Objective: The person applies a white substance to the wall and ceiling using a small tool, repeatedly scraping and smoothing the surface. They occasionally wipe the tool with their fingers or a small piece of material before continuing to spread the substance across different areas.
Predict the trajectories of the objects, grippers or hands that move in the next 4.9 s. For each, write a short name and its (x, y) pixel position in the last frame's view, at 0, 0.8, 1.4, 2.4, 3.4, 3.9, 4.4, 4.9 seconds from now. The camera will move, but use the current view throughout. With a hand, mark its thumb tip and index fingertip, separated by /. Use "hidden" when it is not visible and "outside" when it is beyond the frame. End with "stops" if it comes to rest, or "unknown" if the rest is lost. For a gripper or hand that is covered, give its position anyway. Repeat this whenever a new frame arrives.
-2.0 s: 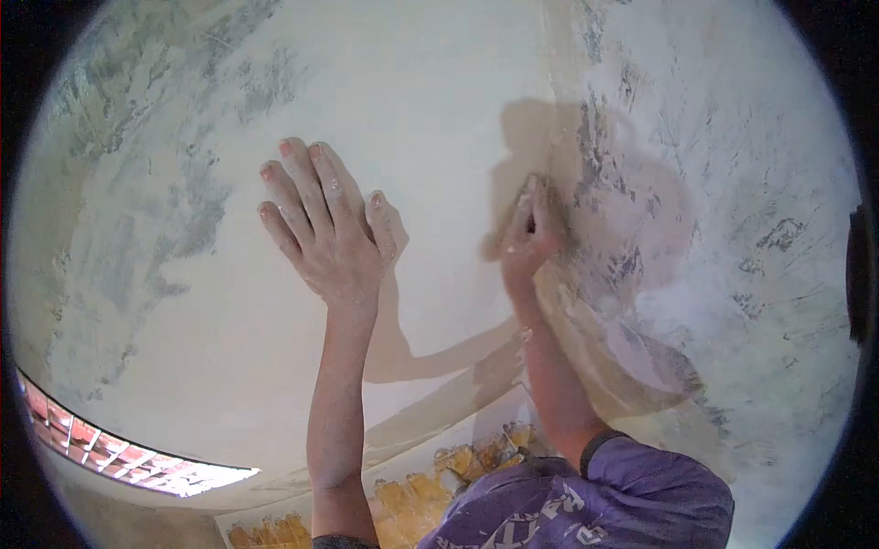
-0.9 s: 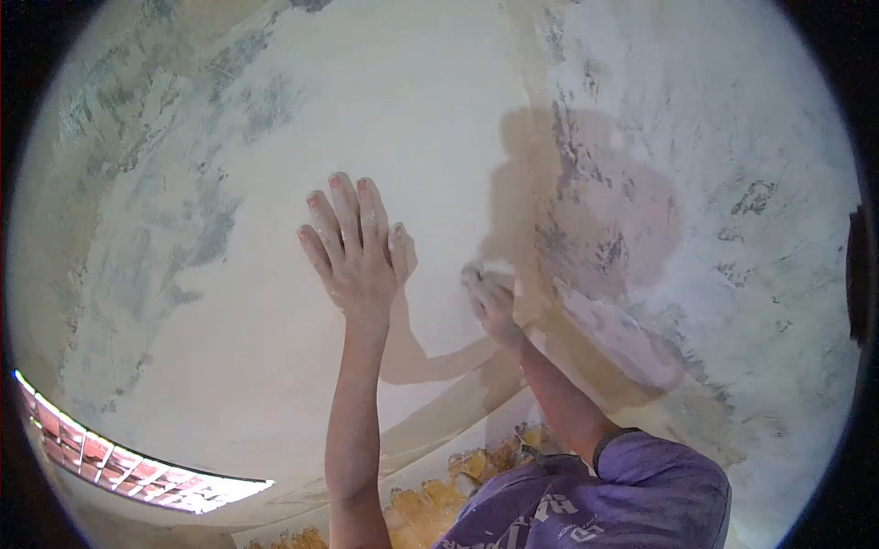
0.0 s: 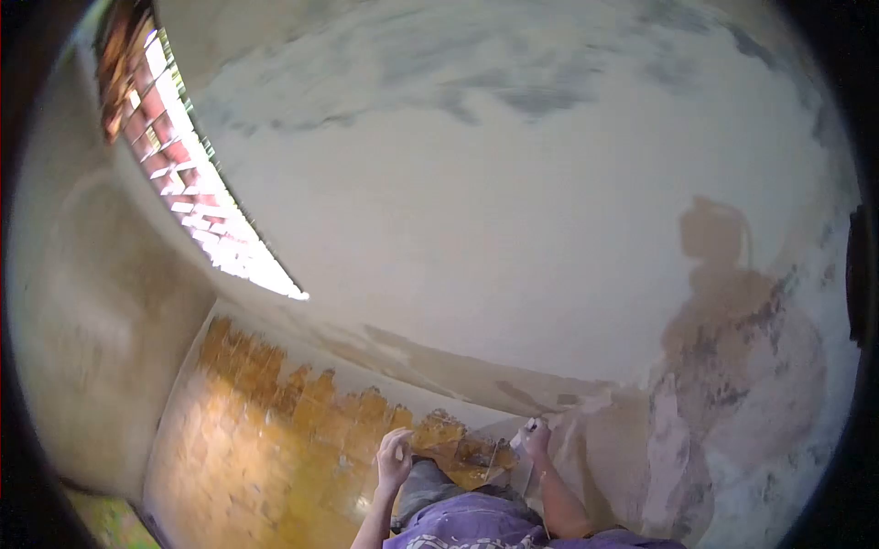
folded white sandpaper: (523, 435) (425, 423) (338, 373) (248, 215) (229, 207) (235, 218) (265, 242) (310, 266)
left hand: (406, 447)/(410, 434) (292, 455)/(295, 441) (240, 394)/(243, 384) (260, 302)/(259, 302) (248, 297)/(246, 296) (250, 299)/(249, 299) (254, 311)/(254, 313) (263, 320)/(262, 323)
right hand: (522, 426)/(530, 425) (421, 420)/(429, 407) (332, 368)/(336, 359) (254, 224)/(242, 203) (227, 210)/(226, 205) (234, 223)/(228, 217) (265, 248)/(262, 240) (305, 272)/(306, 262)

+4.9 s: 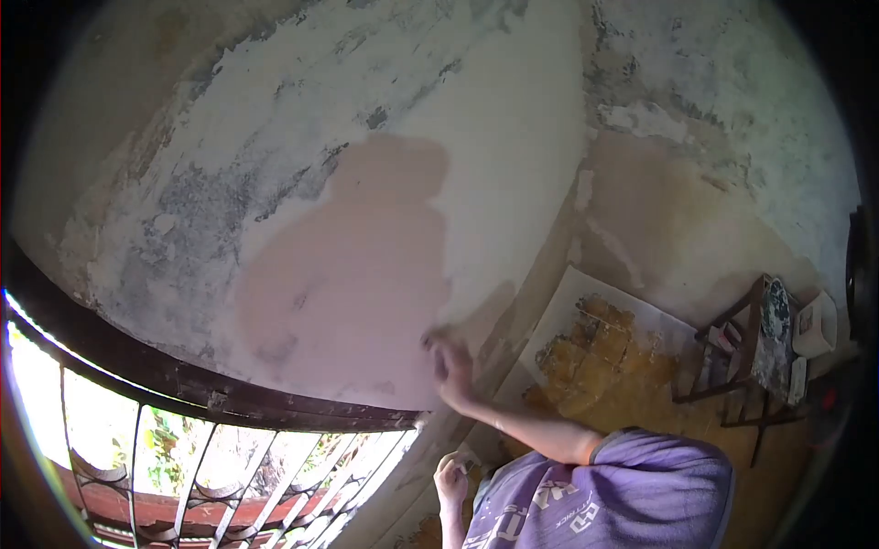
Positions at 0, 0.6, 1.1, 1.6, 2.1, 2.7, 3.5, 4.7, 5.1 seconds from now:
folded white sandpaper: (437, 343) (440, 362) (465, 329) (460, 457) (339, 324) (343, 386) (542, 491) (337, 337) (476, 370)
left hand: (457, 468)/(462, 467) (474, 462)/(478, 463) (466, 472)/(469, 472) (461, 462)/(456, 455) (479, 485)/(462, 482) (528, 533)/(515, 532) (553, 511)/(531, 511) (359, 347)/(347, 320) (486, 379)/(483, 354)
right hand: (439, 356)/(431, 346) (446, 372)/(441, 367) (464, 335)/(462, 330) (460, 452)/(452, 449) (368, 332)/(335, 327) (365, 387)/(327, 394) (543, 489)/(535, 491) (563, 321)/(559, 323) (562, 304)/(558, 305)

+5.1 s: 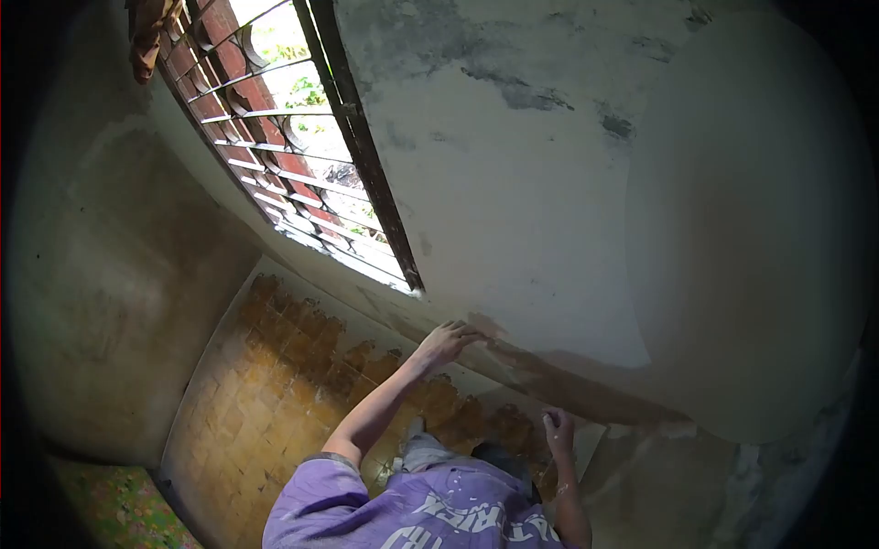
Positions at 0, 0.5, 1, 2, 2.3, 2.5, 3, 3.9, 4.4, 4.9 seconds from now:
folded white sandpaper: (467, 334) (474, 257) (438, 272) (437, 284) (418, 338) (419, 306) (425, 337) (449, 328) (463, 268) (450, 184)
left hand: (459, 344)/(483, 338) (475, 273)/(488, 260) (430, 286)/(446, 273) (436, 297)/(447, 288) (420, 341)/(428, 336) (419, 319)/(430, 307) (423, 342)/(429, 339) (446, 343)/(465, 332) (457, 286)/(474, 274) (436, 216)/(450, 192)
right hand: (547, 416)/(546, 412) (533, 416)/(531, 412) (524, 427)/(523, 423) (487, 447)/(488, 442) (481, 455)/(482, 450) (478, 455)/(480, 450) (492, 450)/(493, 445) (514, 435)/(513, 431) (509, 429)/(508, 424) (502, 432)/(501, 427)

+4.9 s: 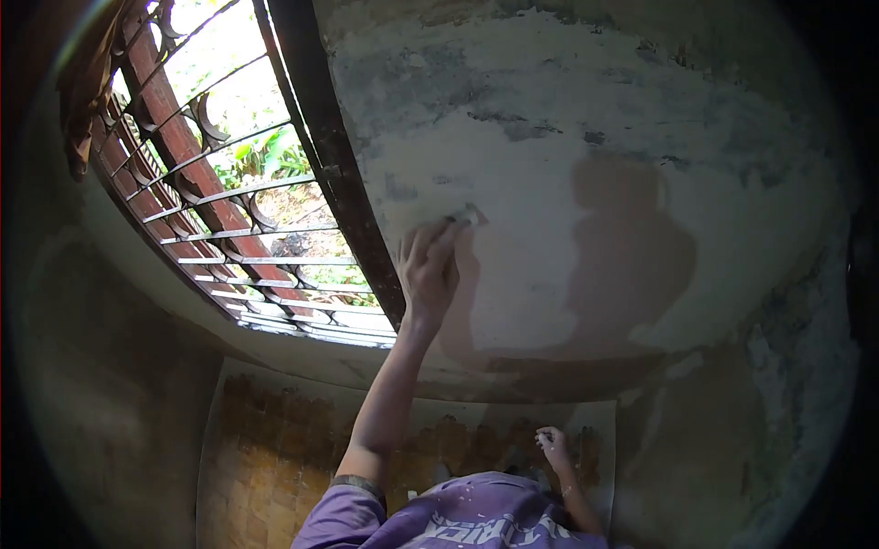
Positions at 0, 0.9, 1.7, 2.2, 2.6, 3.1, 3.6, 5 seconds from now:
folded white sandpaper: (456, 221) (464, 243) (518, 282) (513, 422) (588, 232) (485, 311) (468, 331) (462, 341)
left hand: (449, 254)/(461, 228) (466, 267)/(482, 243) (526, 303)/(536, 284) (510, 421)/(510, 413) (457, 423)/(457, 414) (412, 448)/(413, 440) (392, 450)/(396, 442) (387, 458)/(391, 450)
right hand: (541, 435)/(538, 432) (539, 437)/(537, 434) (544, 437)/(542, 432) (521, 426)/(517, 417) (591, 260)/(599, 244) (492, 325)/(478, 312) (472, 342)/(451, 332) (470, 360)/(453, 344)

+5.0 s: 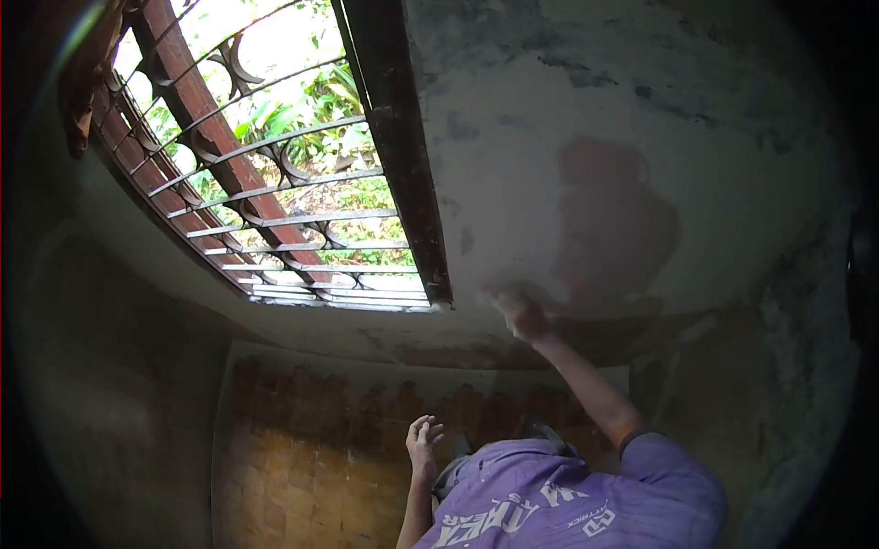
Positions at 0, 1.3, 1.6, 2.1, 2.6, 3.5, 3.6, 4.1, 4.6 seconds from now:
folded white sandpaper: (500, 296) (554, 415) (596, 405) (681, 162) (707, 162) (707, 184) (723, 194) (657, 174) (678, 169)
left hand: (425, 424)/(428, 417) (477, 397)/(475, 381) (482, 391)/(479, 375) (506, 385)/(501, 373) (528, 381)/(523, 371) (539, 385)/(535, 376) (538, 386)/(534, 379) (542, 382)/(539, 375) (507, 393)/(504, 386)
right hand: (508, 316)/(492, 299) (552, 409)/(554, 413) (598, 398)/(592, 402) (684, 197)/(691, 179) (688, 184)/(694, 154) (703, 194)/(714, 172) (702, 197)/(712, 176) (673, 185)/(675, 159) (663, 172)/(668, 147)

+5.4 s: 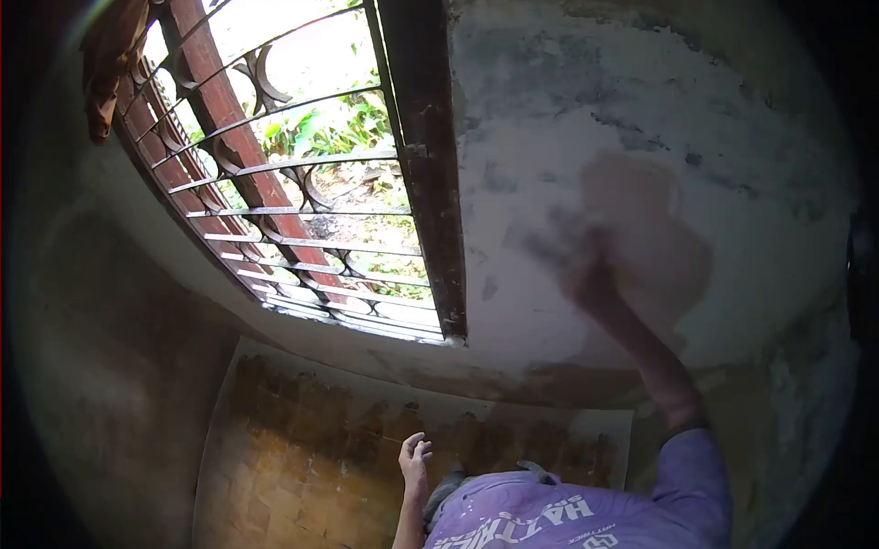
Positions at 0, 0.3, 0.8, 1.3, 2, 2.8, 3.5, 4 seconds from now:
folded white sandpaper: (541, 248) (531, 222) (476, 412) (487, 350) (576, 349) (624, 421) (622, 485) (645, 489)
left hand: (421, 443)/(422, 435) (405, 440)/(406, 433) (455, 433)/(445, 402) (486, 365)/(484, 351) (565, 366)/(579, 338) (626, 434)/(629, 407) (618, 485)/(613, 466) (615, 505)/(600, 483)
right hand: (564, 257)/(538, 233) (555, 246)/(523, 222) (483, 408)/(482, 398) (572, 439)/(584, 434) (637, 488)/(636, 489) (674, 459)/(670, 453) (625, 479)/(620, 477) (652, 485)/(655, 477)

